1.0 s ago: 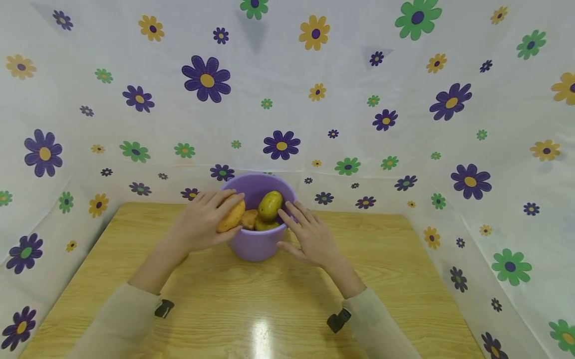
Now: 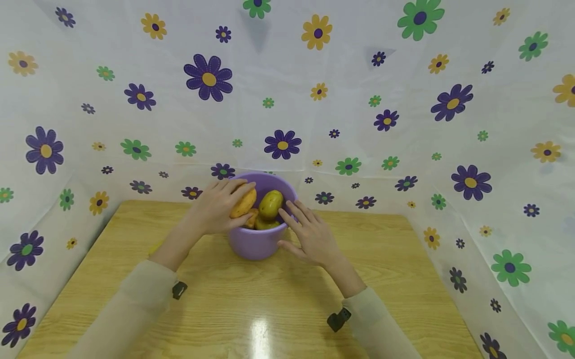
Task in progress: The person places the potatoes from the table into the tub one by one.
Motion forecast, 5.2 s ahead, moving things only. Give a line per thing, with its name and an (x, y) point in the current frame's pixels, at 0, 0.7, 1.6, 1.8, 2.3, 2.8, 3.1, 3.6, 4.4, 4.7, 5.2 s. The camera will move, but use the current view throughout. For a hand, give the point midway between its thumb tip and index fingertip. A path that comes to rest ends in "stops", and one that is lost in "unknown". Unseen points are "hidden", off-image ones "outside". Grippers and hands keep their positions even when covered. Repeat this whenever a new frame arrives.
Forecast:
orange-brown potato: (243, 202) (251, 201) (252, 204) (251, 204) (238, 216) stops
left hand: (256, 200) (263, 199) (262, 202) (261, 202) (255, 200) (250, 205) (246, 208) (227, 210) (202, 220) (196, 226) (189, 239)

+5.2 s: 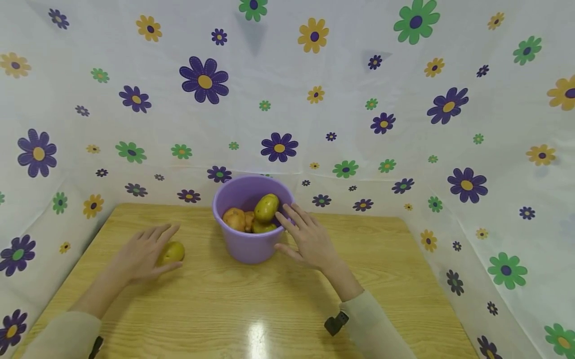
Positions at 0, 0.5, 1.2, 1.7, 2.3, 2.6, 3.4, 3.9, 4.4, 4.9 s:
yellow potato: (168, 255) (168, 256) (168, 256) (169, 256) (170, 255) (173, 255) (179, 252) (185, 249) (188, 247) (192, 244)
left hand: (185, 242) (182, 247) (180, 249) (179, 250) (180, 252) (182, 251) (190, 247) (197, 245) (199, 243) (202, 238)

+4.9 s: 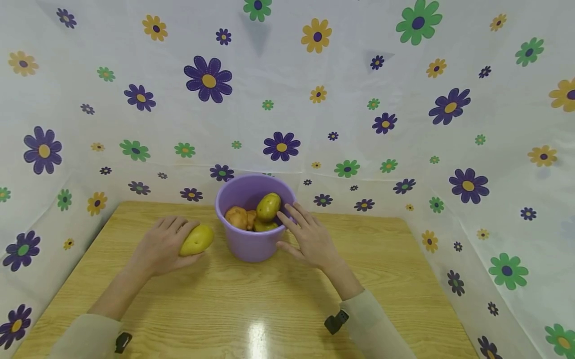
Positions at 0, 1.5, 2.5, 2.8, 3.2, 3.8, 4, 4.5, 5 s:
yellow potato: (196, 240) (213, 218) (229, 210) (235, 210) (241, 209) (250, 200) (251, 202) (251, 207) (251, 220)
left hand: (205, 236) (221, 215) (238, 209) (243, 209) (249, 208) (257, 200) (257, 202) (257, 206) (258, 206)

